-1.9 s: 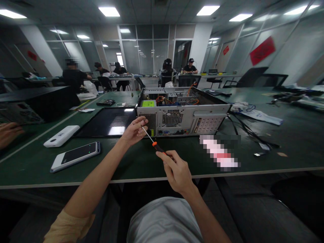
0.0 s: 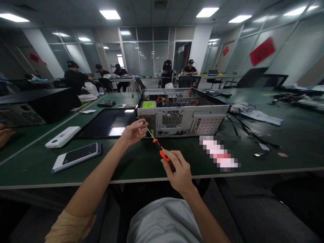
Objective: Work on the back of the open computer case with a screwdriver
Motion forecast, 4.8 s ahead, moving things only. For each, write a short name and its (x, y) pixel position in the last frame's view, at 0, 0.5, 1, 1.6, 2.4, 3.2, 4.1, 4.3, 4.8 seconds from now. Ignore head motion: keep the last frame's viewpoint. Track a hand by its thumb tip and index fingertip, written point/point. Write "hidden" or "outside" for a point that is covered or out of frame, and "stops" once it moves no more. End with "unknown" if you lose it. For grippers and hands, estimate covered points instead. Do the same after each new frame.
orange and black screwdriver: (157, 144) (159, 142) (153, 141) (147, 131) (145, 131) (142, 130) (136, 133) (134, 131) (138, 131)
left hand: (145, 124)/(143, 122) (145, 122)/(146, 121) (144, 118)/(143, 120) (143, 116)/(146, 116) (142, 116)/(145, 116) (143, 122)/(144, 127) (142, 117)/(141, 124) (142, 118)/(141, 123) (142, 116)/(144, 118)
right hand: (164, 160)/(161, 151) (166, 158)/(163, 150) (162, 159)/(155, 150) (149, 144)/(146, 135) (148, 143)/(145, 136) (142, 142)/(138, 134) (130, 148)/(134, 133) (126, 147)/(121, 138) (130, 142)/(128, 134)

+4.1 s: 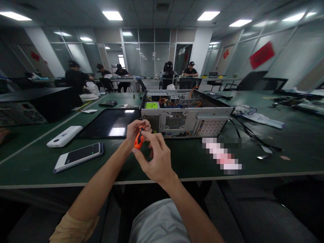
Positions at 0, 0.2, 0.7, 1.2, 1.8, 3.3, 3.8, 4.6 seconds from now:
right hand: (135, 148)/(139, 133) (131, 148)/(126, 139) (135, 143)/(133, 135) (138, 146)/(144, 138) (136, 145)/(134, 133) (133, 146)/(138, 135) (139, 147)/(130, 137) (140, 146)/(131, 136)

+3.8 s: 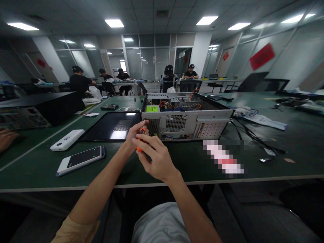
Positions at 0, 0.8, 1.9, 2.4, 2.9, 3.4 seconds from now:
left hand: (147, 119)/(147, 122) (146, 121)/(147, 122) (143, 120)/(146, 123) (143, 124)/(140, 122) (148, 116)/(145, 105) (148, 117)/(148, 108)
right hand: (139, 150)/(131, 141) (141, 149)/(132, 140) (135, 145)/(137, 140) (136, 145)/(138, 139) (140, 145)/(139, 136) (131, 149)/(134, 140)

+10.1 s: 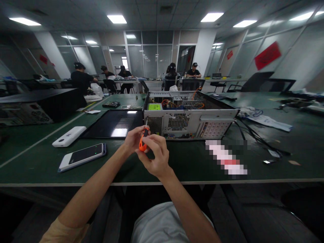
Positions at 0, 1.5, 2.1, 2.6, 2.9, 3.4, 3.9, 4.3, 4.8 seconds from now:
right hand: (138, 151)/(141, 142) (144, 151)/(137, 139) (139, 151)/(140, 143) (143, 152)/(135, 143) (138, 151)/(142, 139) (142, 151)/(142, 137) (145, 150)/(134, 142) (141, 150)/(143, 140) (141, 146)/(148, 135)

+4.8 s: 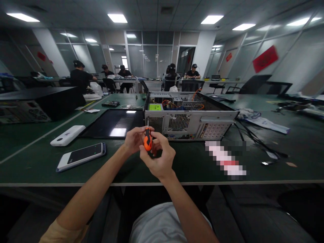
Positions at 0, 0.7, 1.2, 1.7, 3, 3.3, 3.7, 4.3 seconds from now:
right hand: (142, 147)/(148, 135) (147, 137)/(146, 131) (143, 142)/(140, 134) (133, 146)/(144, 142) (140, 144)/(145, 143) (142, 145)/(143, 139) (145, 146)/(142, 140) (152, 145)/(153, 137)

